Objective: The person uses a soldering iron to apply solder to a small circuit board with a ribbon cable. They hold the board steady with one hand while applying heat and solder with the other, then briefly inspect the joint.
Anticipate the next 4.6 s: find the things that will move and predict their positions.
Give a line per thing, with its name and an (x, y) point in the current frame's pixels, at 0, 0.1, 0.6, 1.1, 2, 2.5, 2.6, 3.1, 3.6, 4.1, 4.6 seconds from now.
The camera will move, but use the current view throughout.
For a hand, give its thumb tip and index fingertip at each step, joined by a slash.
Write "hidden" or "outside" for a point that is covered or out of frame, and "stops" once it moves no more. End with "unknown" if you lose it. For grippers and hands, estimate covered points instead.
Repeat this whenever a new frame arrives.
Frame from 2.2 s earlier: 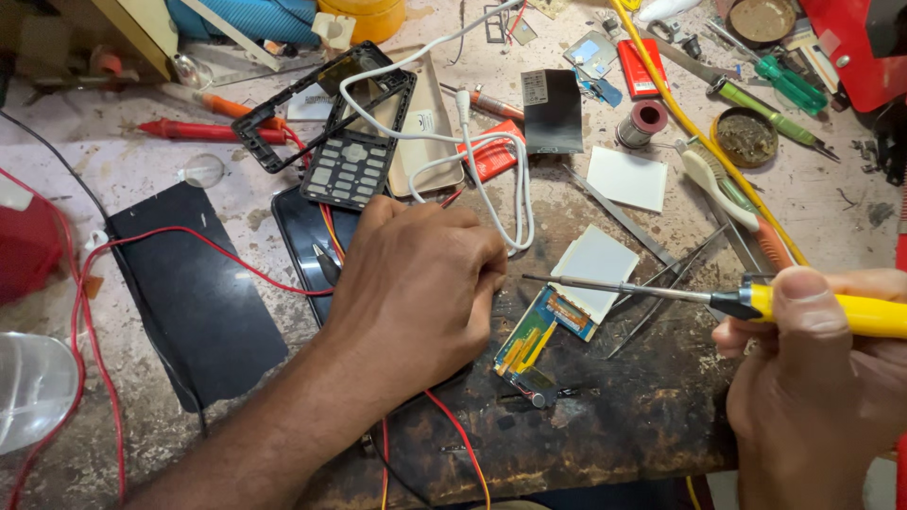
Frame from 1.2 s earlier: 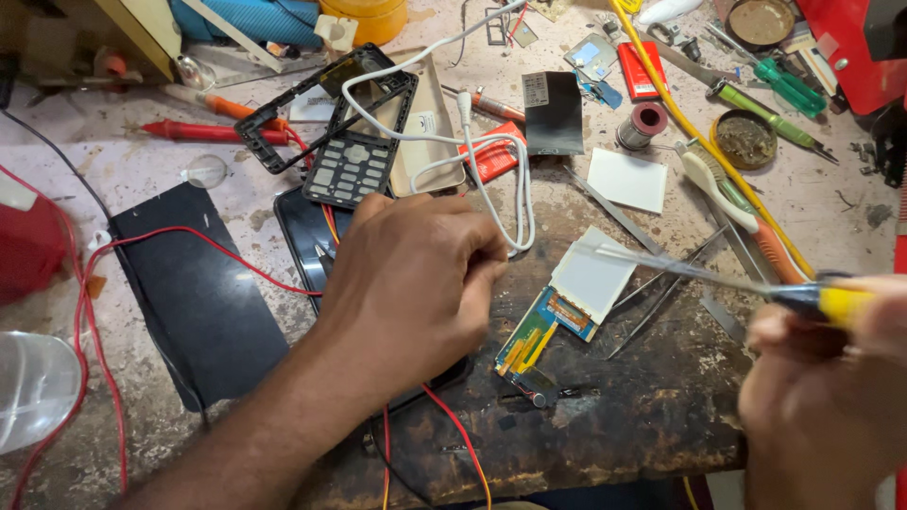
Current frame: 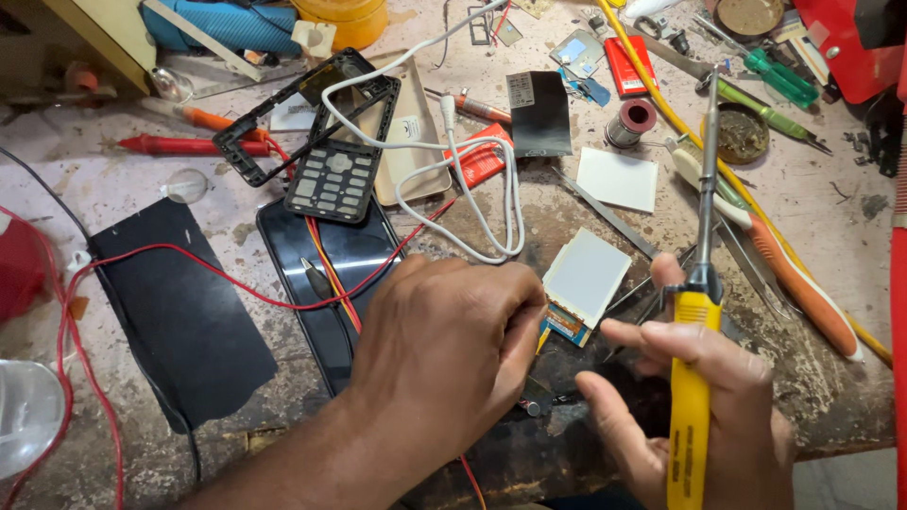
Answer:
yellow-handled soldering iron: (697, 297) (697, 290) (664, 290) (676, 298) (828, 328) (864, 344) (870, 348) (881, 354) (782, 339) (842, 385) (831, 407)
left hand: (539, 317)/(529, 313) (540, 313)/(531, 310) (534, 315)/(521, 312) (546, 337)/(532, 326) (545, 337)/(537, 326) (538, 337)/(529, 326) (535, 337)/(527, 326) (542, 344)/(534, 329) (535, 327)/(522, 321) stops
right hand: (584, 394)/(672, 335) (587, 377)/(676, 320) (573, 376)/(642, 316) (577, 400)/(649, 334) (814, 375)/(790, 331) (885, 380)/(851, 390) (882, 382)/(845, 390) outside/(849, 377) (780, 381)/(789, 353) (876, 417)/(861, 379) (876, 426)/(858, 400)

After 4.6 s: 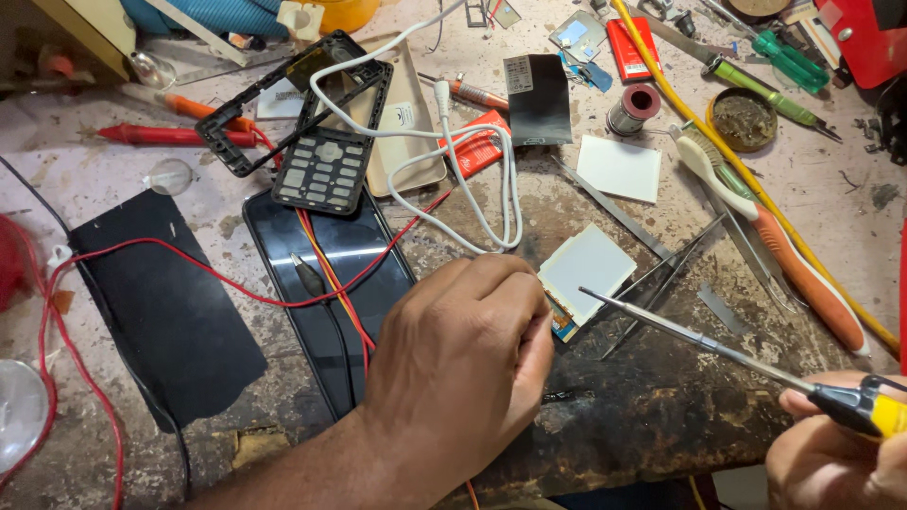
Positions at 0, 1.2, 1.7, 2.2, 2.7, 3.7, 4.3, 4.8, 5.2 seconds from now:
yellow-handled soldering iron: (857, 407) (670, 333) (676, 320) (715, 304) (737, 278) (709, 316) (797, 324) (690, 272) (668, 260)
small circuit board with white screen and ribbon cable: (564, 312) (572, 326) (581, 310) (562, 337) (593, 377) (554, 331) stops
left hand: (542, 326)/(526, 315) (548, 324)/(532, 314) (523, 291)/(523, 291) (547, 333)/(551, 316) (586, 362)/(592, 344) (562, 363)/(546, 363) (602, 368)/(589, 372) (607, 400)/(611, 389) (577, 408)/(575, 373)
right hand: outside/(888, 399) (517, 410)/(619, 363) (549, 392)/(637, 351) (608, 389)/(690, 342) (629, 363)/(736, 321) (604, 429)/(680, 358) (790, 375)/(811, 323) (632, 375)/(701, 299) (620, 375)/(670, 287)

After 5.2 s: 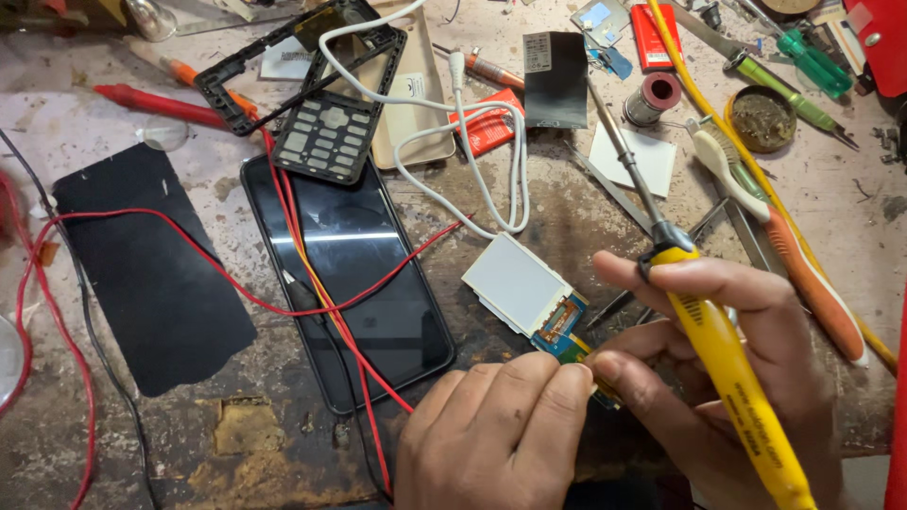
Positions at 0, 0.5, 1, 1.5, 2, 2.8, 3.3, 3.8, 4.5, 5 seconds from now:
yellow-handled soldering iron: (672, 252) (821, 280) outside outside outside outside (906, 381) (886, 405) (860, 398) (851, 400)
left hand: (573, 394)/(574, 359) (563, 360)/(538, 353) (551, 365)/(533, 344) (532, 366)/(510, 351) (530, 369)/(511, 354) (543, 358)/(526, 341) (550, 365)/(533, 344) stops
right hand: (616, 365)/(673, 279) (818, 360)/(846, 297) outside outside outside outside/(884, 354) outside/(862, 397) (899, 433)/(851, 394) (892, 428)/(856, 390) (881, 425)/(857, 392)

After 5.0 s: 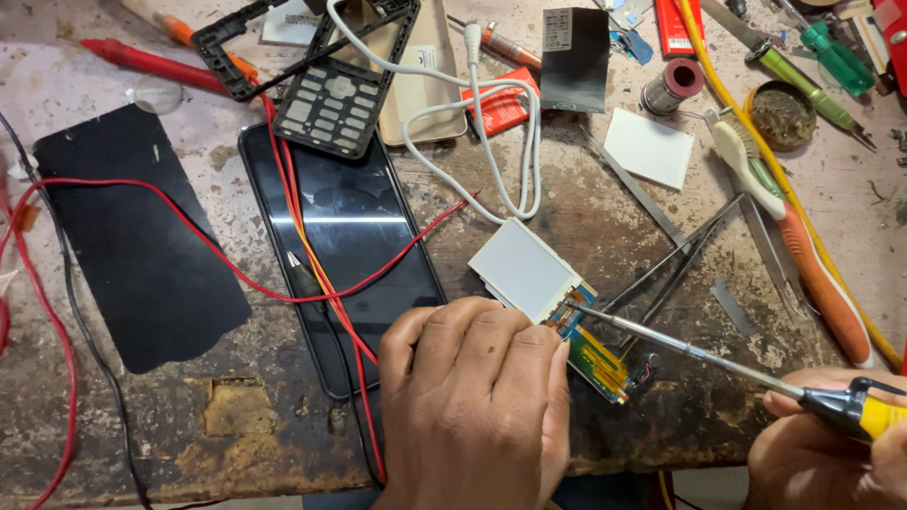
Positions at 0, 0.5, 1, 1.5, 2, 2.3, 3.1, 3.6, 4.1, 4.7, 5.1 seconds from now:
yellow-handled soldering iron: (843, 407) (843, 407) (831, 405) (837, 408) (890, 400) (903, 417) (838, 414) (833, 411) (837, 410) (877, 404) outside
left hand: (558, 359)/(544, 336) (559, 357)/(544, 334) (560, 355)/(544, 333) (560, 354)/(544, 334) (562, 350)/(544, 331) (558, 344)/(544, 332) (560, 345)/(542, 336) (560, 346)/(541, 338) (558, 344)/(543, 336) (559, 352)/(545, 343) (557, 385)/(570, 355)
right hand: (871, 432)/(850, 398) (869, 431)/(854, 399) (862, 427)/(856, 399) (862, 425)/(862, 398) (900, 408)/(898, 385) outside (873, 389)/(885, 367) (864, 387)/(881, 363) (864, 388)/(888, 365) (875, 384)/(901, 356) (766, 352)/(771, 310)

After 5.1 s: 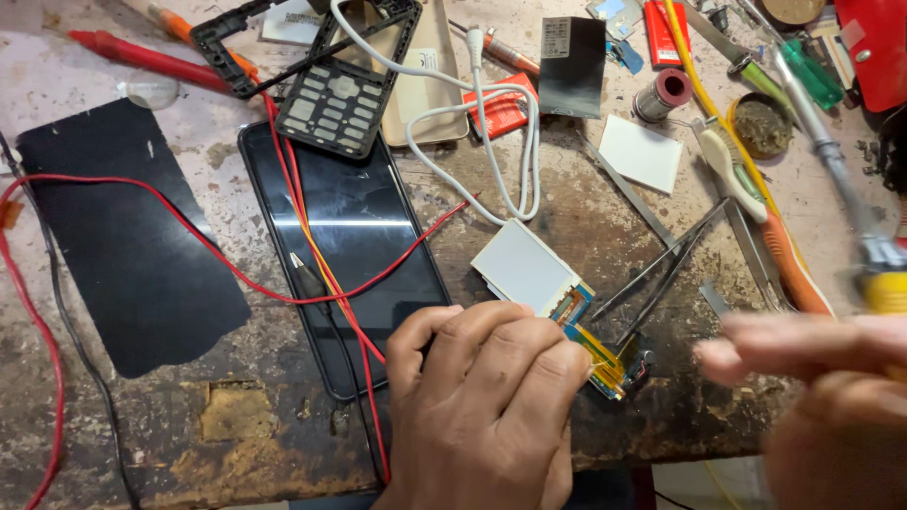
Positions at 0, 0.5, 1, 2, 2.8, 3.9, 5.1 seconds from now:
yellow-handled soldering iron: (883, 269) (856, 232) (871, 273) (862, 422) (856, 412) (834, 404) (823, 395)
left hand: (561, 384)/(575, 353) (561, 393)/(582, 362) (567, 366)/(556, 358) (558, 353)/(547, 337) stops
right hand: (753, 350)/(755, 310) (728, 310)/(797, 267) (884, 388)/(860, 348) (894, 406)/(866, 381) (886, 407)/(856, 386) (874, 404)/(844, 390) (887, 422)/(860, 393)

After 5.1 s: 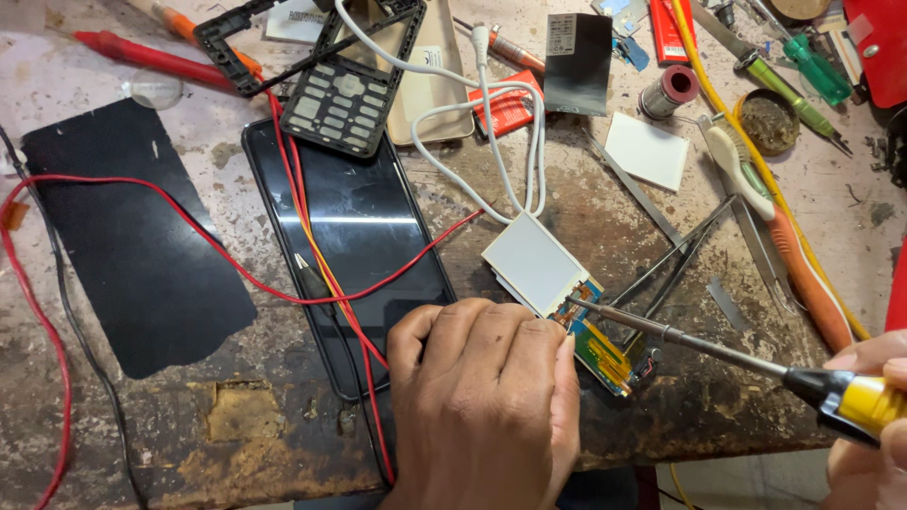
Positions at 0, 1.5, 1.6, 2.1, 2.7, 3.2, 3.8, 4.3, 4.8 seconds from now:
yellow-handled soldering iron: (826, 391) (765, 245) (771, 239) (764, 244) (743, 280) (823, 281) (857, 330) (867, 375) (855, 414)
left hand: (569, 354)/(554, 335) (577, 370)/(582, 339) (588, 367)/(584, 331) (572, 378)/(579, 355) (565, 373)/(576, 355) (565, 327)/(558, 322) (578, 324)/(561, 327) (574, 327)/(562, 323) (576, 333)/(565, 322)
right hand: (890, 418)/(863, 390) (658, 328)/(758, 299) (656, 315)/(767, 285) (655, 318)/(761, 278) (630, 369)/(709, 326) (784, 352)/(802, 309) (901, 380)/(821, 364) (896, 385)/(824, 372) (900, 382)/(828, 368)

